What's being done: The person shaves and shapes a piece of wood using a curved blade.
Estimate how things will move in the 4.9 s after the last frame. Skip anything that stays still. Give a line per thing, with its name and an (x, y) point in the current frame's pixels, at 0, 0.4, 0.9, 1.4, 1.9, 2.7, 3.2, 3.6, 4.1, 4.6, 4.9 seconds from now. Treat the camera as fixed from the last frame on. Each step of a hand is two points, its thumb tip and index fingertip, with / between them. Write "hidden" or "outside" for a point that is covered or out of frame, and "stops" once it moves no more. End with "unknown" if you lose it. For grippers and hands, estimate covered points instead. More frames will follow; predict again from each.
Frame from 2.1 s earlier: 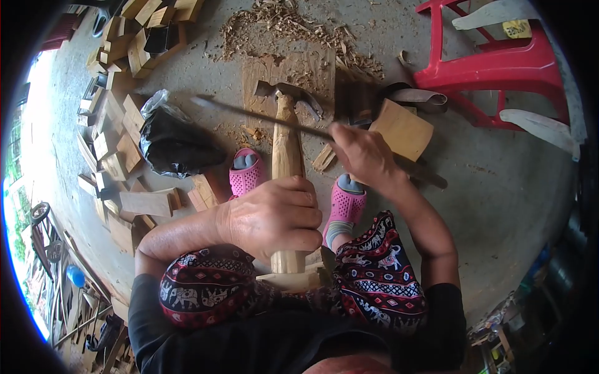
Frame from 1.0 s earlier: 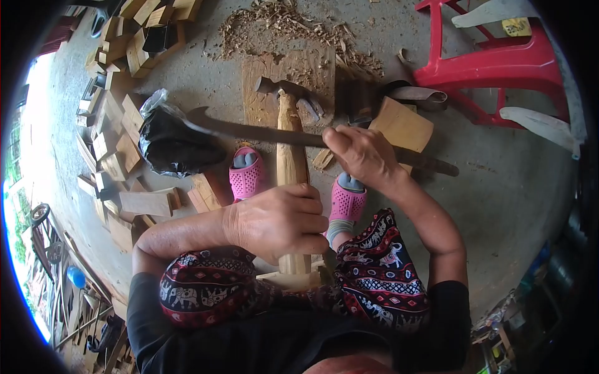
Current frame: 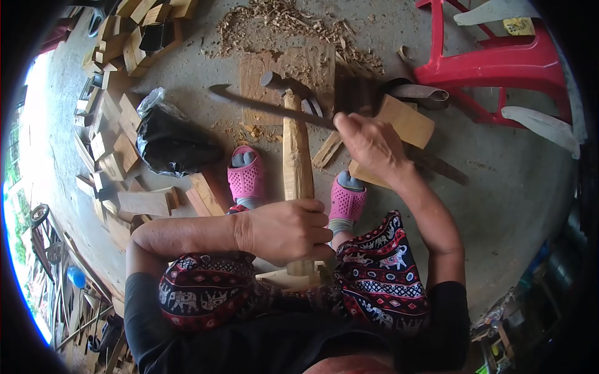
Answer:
claw hammer with rough wooden handle: (298, 168) (299, 170) (297, 172) (296, 170) (298, 170) (288, 168) (261, 145) (277, 167) (276, 162) (258, 153) (253, 155)
long curved hooked blade: (328, 123) (323, 132) (324, 126) (337, 120) (322, 142) (327, 112) (338, 98) (334, 121) (333, 127) (319, 127) (316, 130)
left hand: (307, 255)/(315, 249) (309, 254)/(316, 249) (306, 256)/(314, 251) (304, 254)/(313, 249) (310, 254)/(318, 248) (298, 255)/(311, 246) (283, 231)/(226, 184) (294, 239)/(259, 229) (286, 231)/(248, 221) (266, 194)/(215, 202) (275, 195)/(224, 202)
right hand: (345, 130)/(343, 123) (343, 136)/(340, 129) (338, 128)/(337, 123) (347, 128)/(345, 120) (340, 144)/(336, 135) (337, 135)/(347, 129) (353, 138)/(359, 132) (337, 144)/(346, 139) (344, 150)/(354, 148) (329, 150)/(338, 141) (324, 147)/(335, 140)

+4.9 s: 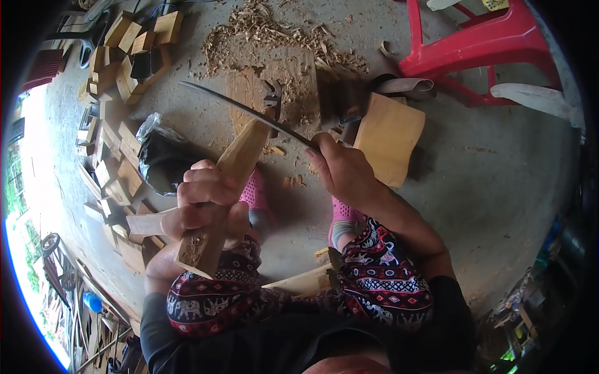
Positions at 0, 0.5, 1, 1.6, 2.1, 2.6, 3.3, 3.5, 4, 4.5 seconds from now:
claw hammer with rough wooden handle: (234, 170) (234, 174) (233, 174) (244, 178) (254, 182) (274, 185) (283, 183) (278, 185) stops
long curved hooked blade: (299, 138) (289, 136) (288, 139) (287, 162) (287, 140) (309, 149) (312, 159) (320, 137) (314, 150) (313, 143)
left hand: (257, 204)/(213, 215) (258, 200)/(217, 209) (260, 196)/(224, 210) (271, 198)/(240, 221) (287, 207)/(251, 230) (289, 246)/(288, 246) (299, 245)/(301, 239) (291, 244)/(291, 242) stops
right hand: (310, 153)/(320, 145) (295, 149)/(302, 138) (296, 150)/(306, 145) (295, 169)/(305, 162) (297, 149)/(304, 143) (313, 160)/(319, 152) (321, 164)/(330, 161) (327, 153)/(335, 149) (327, 162)/(337, 156) (321, 158)/(329, 151)

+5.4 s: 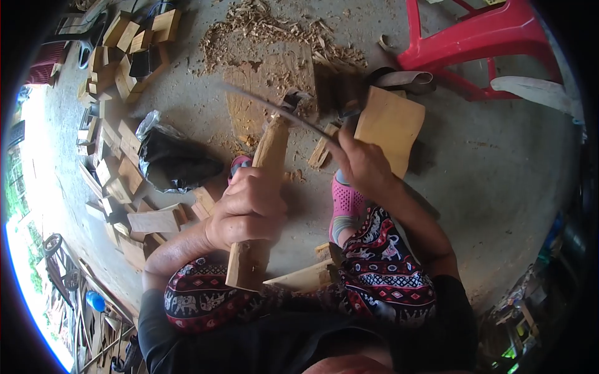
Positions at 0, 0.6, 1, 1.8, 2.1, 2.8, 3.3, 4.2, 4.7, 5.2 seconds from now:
claw hammer with rough wooden handle: (265, 178) (266, 176) (265, 175) (265, 176) (266, 174) (262, 176) (263, 175) (286, 185) (289, 185) (227, 147)
long curved hooked blade: (316, 131) (315, 127) (309, 135) (314, 126) (319, 125) (310, 135) (316, 124) (315, 147) (322, 132) (310, 106)
left hand: (281, 233)/(278, 231) (285, 228)/(280, 227) (282, 226)/(279, 225) (279, 226)/(271, 229) (281, 221)/(272, 227) (282, 225)/(270, 228) (280, 225)/(270, 231) (297, 251)/(303, 241) (299, 251)/(305, 240) (250, 166)/(219, 168)
right hand: (333, 146)/(341, 143) (326, 143)/(333, 138) (316, 147)/(325, 142) (320, 143)/(331, 138) (326, 141)/(335, 135) (312, 145)/(324, 139) (322, 138)/(331, 130) (320, 154)/(332, 151) (328, 142)/(335, 136) (324, 136)/(334, 132)

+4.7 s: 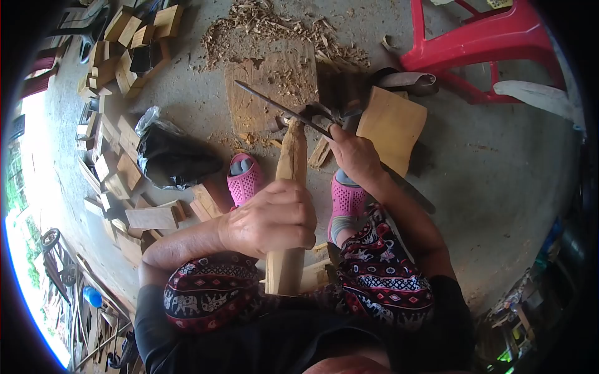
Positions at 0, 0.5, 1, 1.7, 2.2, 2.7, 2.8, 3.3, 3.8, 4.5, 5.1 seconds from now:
claw hammer with rough wooden handle: (290, 185) (227, 146) (221, 157) (229, 173) (226, 172) (228, 172) stops
long curved hooked blade: (323, 132) (312, 105) (298, 111) (285, 145) (287, 143) (291, 142) (285, 141) (288, 145) (290, 137) (292, 136) (299, 134)
left hand: (298, 252)/(305, 242) (250, 165)/(219, 167) (236, 167)/(195, 181) (254, 185)/(223, 198) (255, 178)/(215, 193) (261, 178)/(219, 194) (262, 181)/(219, 194) (260, 177)/(221, 188) (260, 174)/(222, 185) (260, 174)/(219, 182) (267, 184)/(220, 188)
right hand: (329, 141)/(336, 135) (326, 136)/(336, 132) (318, 142)/(327, 137) (297, 160)/(305, 152) (296, 155)/(305, 151) (297, 152)/(306, 147) (295, 155)/(305, 149) (300, 157)/(309, 151) (299, 153)/(307, 148) (302, 150)/(310, 146) (308, 150)/(317, 145)

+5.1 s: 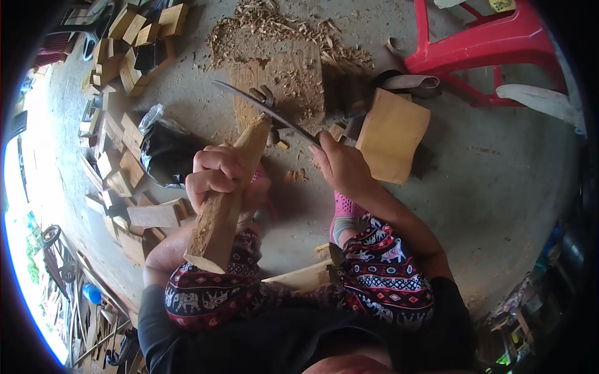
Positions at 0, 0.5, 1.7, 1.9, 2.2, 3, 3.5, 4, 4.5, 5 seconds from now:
claw hammer with rough wooden handle: (240, 170) (239, 166) (213, 138) (226, 139) (226, 143) (248, 157) (251, 158) (242, 172) (249, 175) (250, 174)
long curved hooked blade: (304, 134) (296, 137) (310, 125) (312, 113) (317, 125) (323, 132) (327, 121) (313, 146) (309, 148) (313, 153)
left hand: (273, 183)/(227, 186) (279, 181)/(229, 177) (243, 166)/(221, 128) (253, 175)/(216, 151) (251, 186)/(219, 169) (278, 201)/(254, 203) (281, 204)/(260, 204) (273, 204)/(251, 204) (277, 210)/(260, 212) (279, 211)/(265, 212)
right hand: (313, 150)/(322, 146) (304, 151)/(313, 145) (325, 153)/(331, 145) (330, 147)/(336, 140) (330, 147)/(338, 147) (339, 150)/(344, 143) (346, 144)/(351, 137) (330, 163)/(336, 153) (326, 167)/(334, 158) (328, 167)/(334, 158)

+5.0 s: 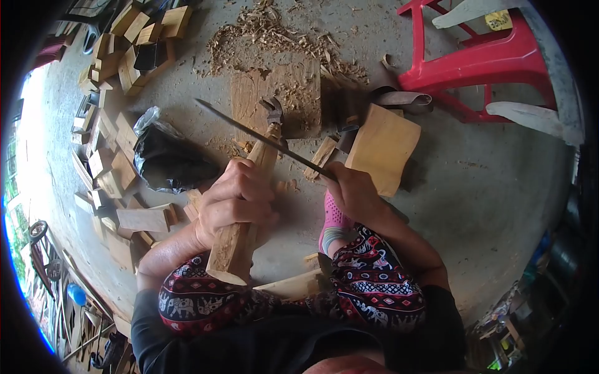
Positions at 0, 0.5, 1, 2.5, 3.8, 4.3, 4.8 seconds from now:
claw hammer with rough wooden handle: (254, 182) (253, 185) (252, 186) (260, 186) (263, 192) stops
long curved hooked blade: (309, 165) (314, 149) (311, 162) (310, 160) (313, 159) (318, 143) (317, 156)
left hand: (279, 218)/(268, 219) (277, 219)/(266, 222) (273, 229)/(267, 222) (276, 231)/(274, 227) (276, 243)/(273, 237) (272, 250)/(269, 241) (276, 252)/(278, 241)
right hand: (323, 178)/(329, 170) (324, 166)/(331, 164) (321, 180)/(327, 171) (321, 175)/(326, 167) (321, 175)/(327, 169) (325, 165)/(332, 162) (326, 173)/(333, 168)

